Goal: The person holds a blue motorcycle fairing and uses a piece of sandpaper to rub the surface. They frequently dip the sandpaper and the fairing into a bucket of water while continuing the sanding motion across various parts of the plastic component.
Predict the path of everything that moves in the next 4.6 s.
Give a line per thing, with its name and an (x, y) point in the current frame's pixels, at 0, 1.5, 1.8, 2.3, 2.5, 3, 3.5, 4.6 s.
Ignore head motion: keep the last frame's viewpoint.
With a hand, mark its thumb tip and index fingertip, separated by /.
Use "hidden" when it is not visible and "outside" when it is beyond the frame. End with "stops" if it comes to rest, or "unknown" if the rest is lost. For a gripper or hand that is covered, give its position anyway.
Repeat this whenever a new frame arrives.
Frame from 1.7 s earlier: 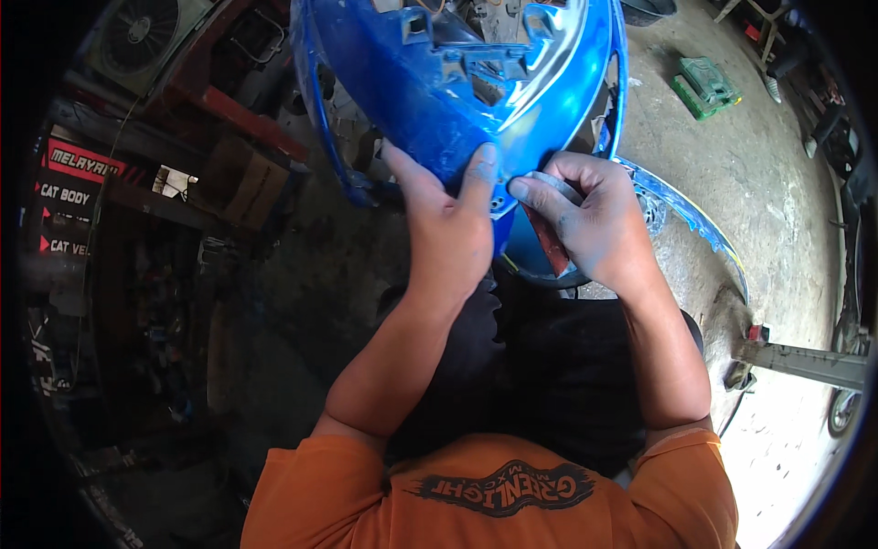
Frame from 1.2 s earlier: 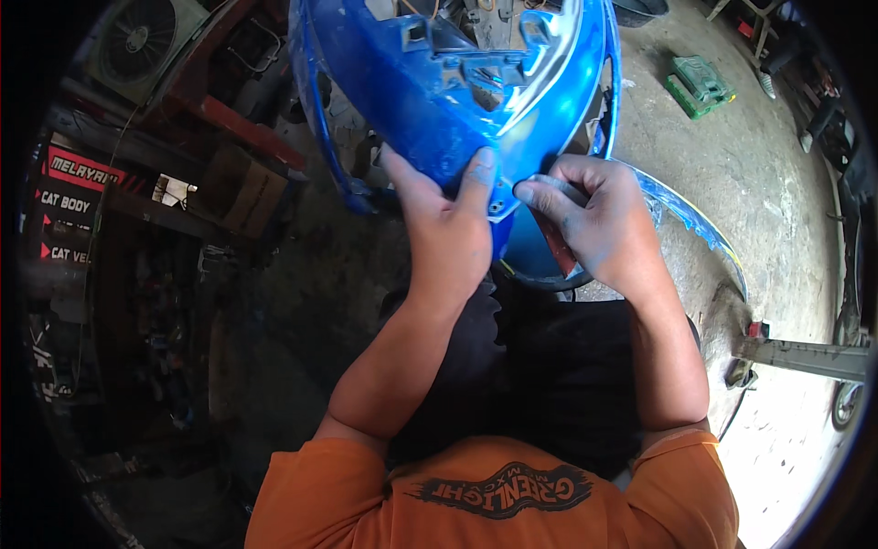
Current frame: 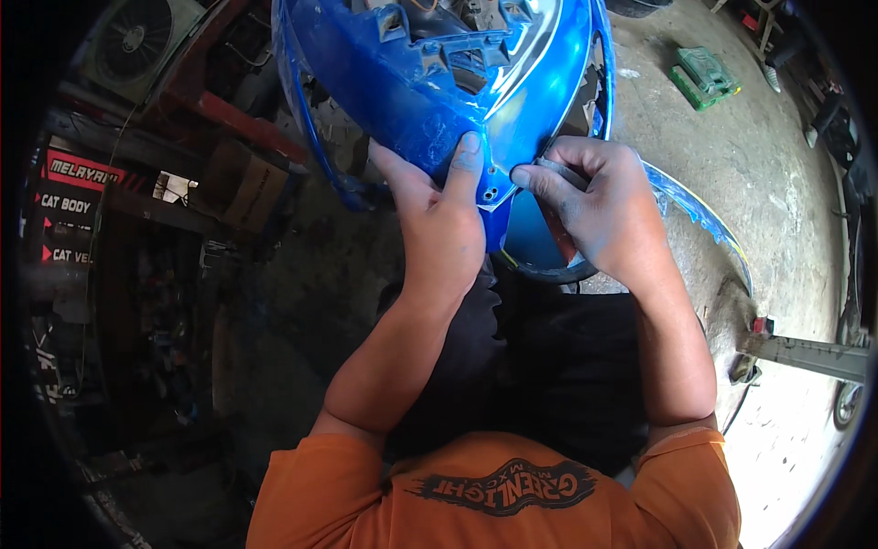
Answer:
reddish-brown folded sandpaper: (556, 222) (551, 232) (561, 237) (559, 226) (554, 240) (555, 230) (555, 228) (562, 224)
right hand: (521, 172)/(551, 203) (519, 183)/(541, 215) (522, 189)/(551, 215) (530, 177)/(550, 212) (522, 190)/(543, 218) (517, 196)/(541, 223) (524, 177)/(547, 207) (527, 168)/(547, 205)

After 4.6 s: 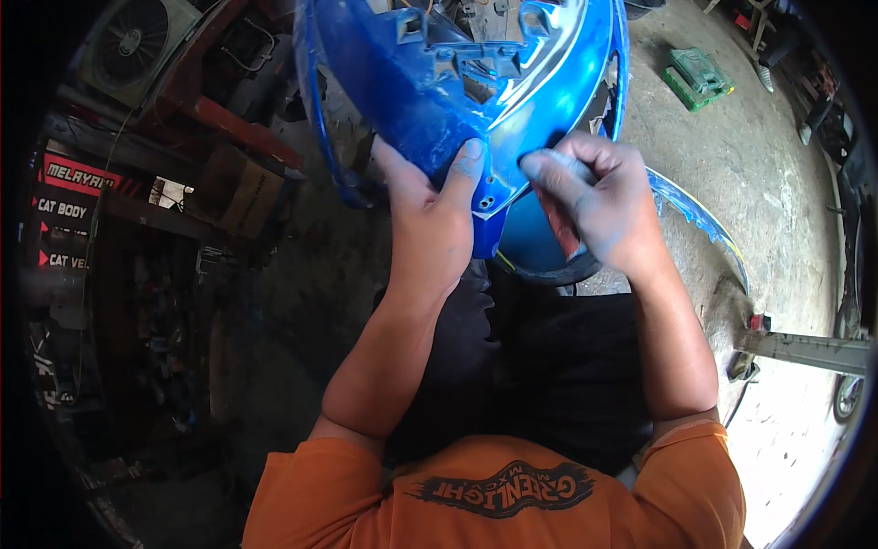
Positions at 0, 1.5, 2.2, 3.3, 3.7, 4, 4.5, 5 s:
blue motorcycle fairing: (498, 117) (527, 138) (514, 149) (489, 152) (497, 145) (504, 150) (501, 164) (500, 158)
reddish-brown folded sandpaper: (561, 222) (585, 232) (571, 234) (512, 234) (512, 234) (512, 234) hidden hidden
small teal sanding pad: hidden hidden hidden hidden hidden hidden (554, 203) (557, 90)
left hand: (472, 144)/(413, 102) (516, 160)/(454, 136) (479, 160)/(443, 166) (446, 172)/(419, 170) (457, 160)/(431, 165) (462, 170)/(439, 177) (453, 194)/(433, 192) (452, 188)/(434, 191)
right hand: (526, 167)/(547, 203) (564, 200)/(575, 215) (561, 205)/(566, 221) (530, 234)/(532, 234) (552, 231)/(554, 227) (562, 247)/(562, 249) (571, 198)/(565, 191) (557, 95)/(568, 64)

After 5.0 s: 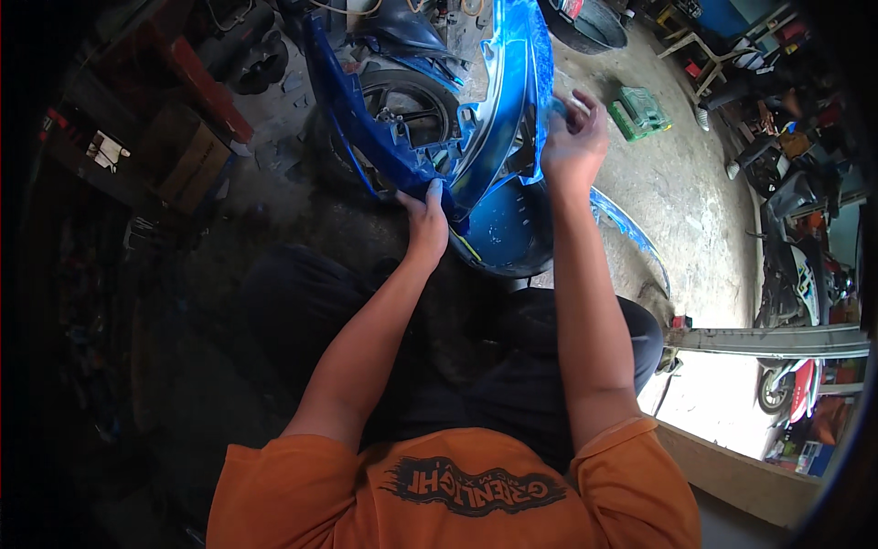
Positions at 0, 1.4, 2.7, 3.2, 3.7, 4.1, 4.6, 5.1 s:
blue motorcycle fairing: (480, 158) (464, 141) (465, 136) (470, 146) (469, 132) (463, 139) (464, 153) (481, 150)
small teal sanding pad: (557, 108) (463, 158) (459, 146) (434, 177) (450, 147) (459, 156) (449, 202) (523, 121)
right hand: (556, 113)/(571, 90) (475, 164)/(468, 147) (469, 160)/(459, 148) (451, 197)/(443, 188) (469, 173)/(463, 161) (470, 180)/(467, 172) (470, 211)/(464, 206) (529, 126)/(530, 117)

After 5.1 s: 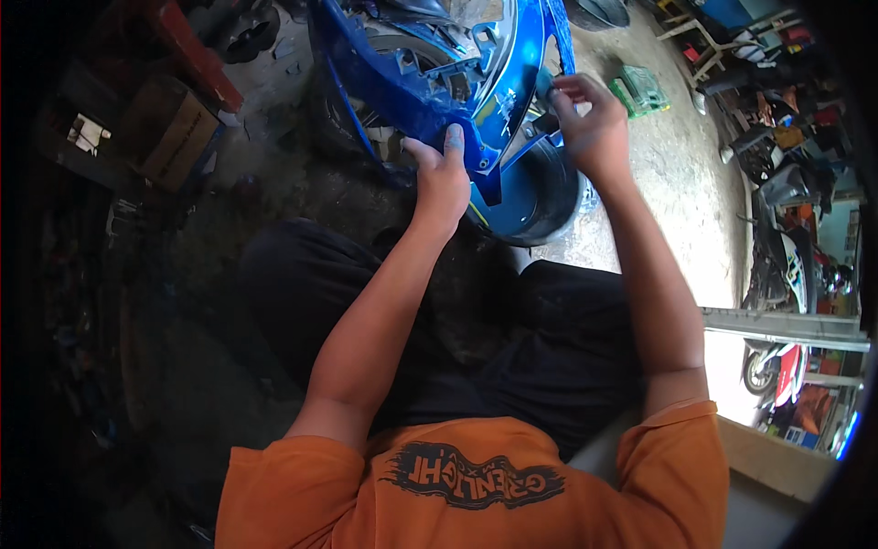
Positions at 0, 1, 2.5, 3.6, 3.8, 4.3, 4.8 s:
blue motorcycle fairing: (494, 117) (561, 98) (606, 144) (591, 133) (579, 140) stops
small teal sanding pad: (546, 89) (617, 115) (643, 145) (633, 134) (621, 130) (610, 137) (616, 140)
left hand: (451, 130)/(413, 132) (538, 90)/(494, 34) (592, 128)/(561, 101) (583, 108)/(559, 92) (563, 114)/(549, 96) (547, 110)/(531, 94) (554, 118)/(536, 103)
right hand: (553, 94)/(552, 86) (624, 112)/(624, 114) (646, 147)/(646, 134) (640, 147)/(642, 134) (624, 145)/(627, 130) (606, 150)/(612, 134) (621, 152)/(623, 135)

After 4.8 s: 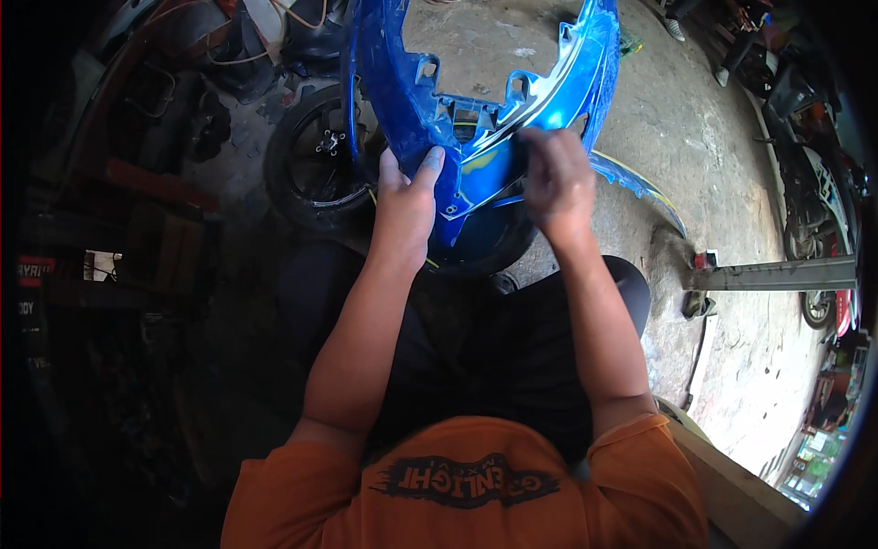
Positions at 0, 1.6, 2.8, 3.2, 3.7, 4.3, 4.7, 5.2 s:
blue motorcycle fairing: (487, 158) (436, 154) (441, 185) (449, 175) (448, 178) (447, 175) (445, 178) (441, 171)
small teal sanding pad: (521, 139) (445, 177) (527, 116) (489, 143) (471, 155) (468, 159) (479, 158) (456, 188)
left hand: (436, 149)/(423, 135) (372, 199)/(354, 195) (375, 205)/(355, 197) (395, 201)/(364, 181) (401, 197)/(364, 173) (395, 199)/(356, 190) (396, 198)/(356, 190) (416, 213)/(377, 145)
right hand: (536, 149)/(525, 130) (466, 185)/(453, 165) (524, 132)/(527, 115) (494, 153)/(491, 137) (470, 172)/(470, 163) (474, 168)/(477, 154) (483, 151)/(484, 143) (459, 179)/(457, 178)

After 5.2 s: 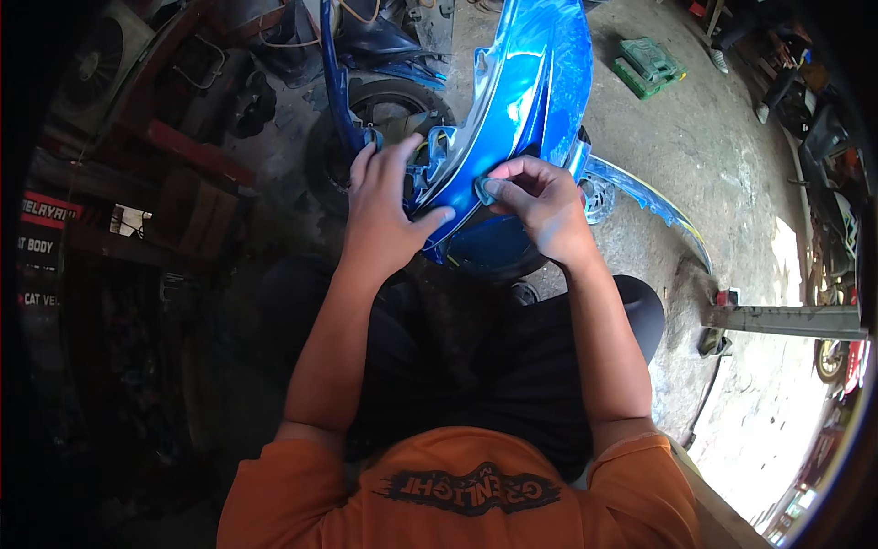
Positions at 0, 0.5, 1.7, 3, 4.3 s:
blue motorcycle fairing: (473, 172) (505, 166) hidden (496, 179) (510, 168)
small teal sanding pad: (486, 189) (538, 161) (501, 164) (521, 170) (545, 136)
left hand: (445, 209)/(414, 138) (459, 220)/(442, 172) unknown
right hand: (489, 181)/(488, 180) (544, 150)/(553, 147) (517, 175)/(515, 162) (533, 178)/(533, 166) (546, 147)/(551, 135)

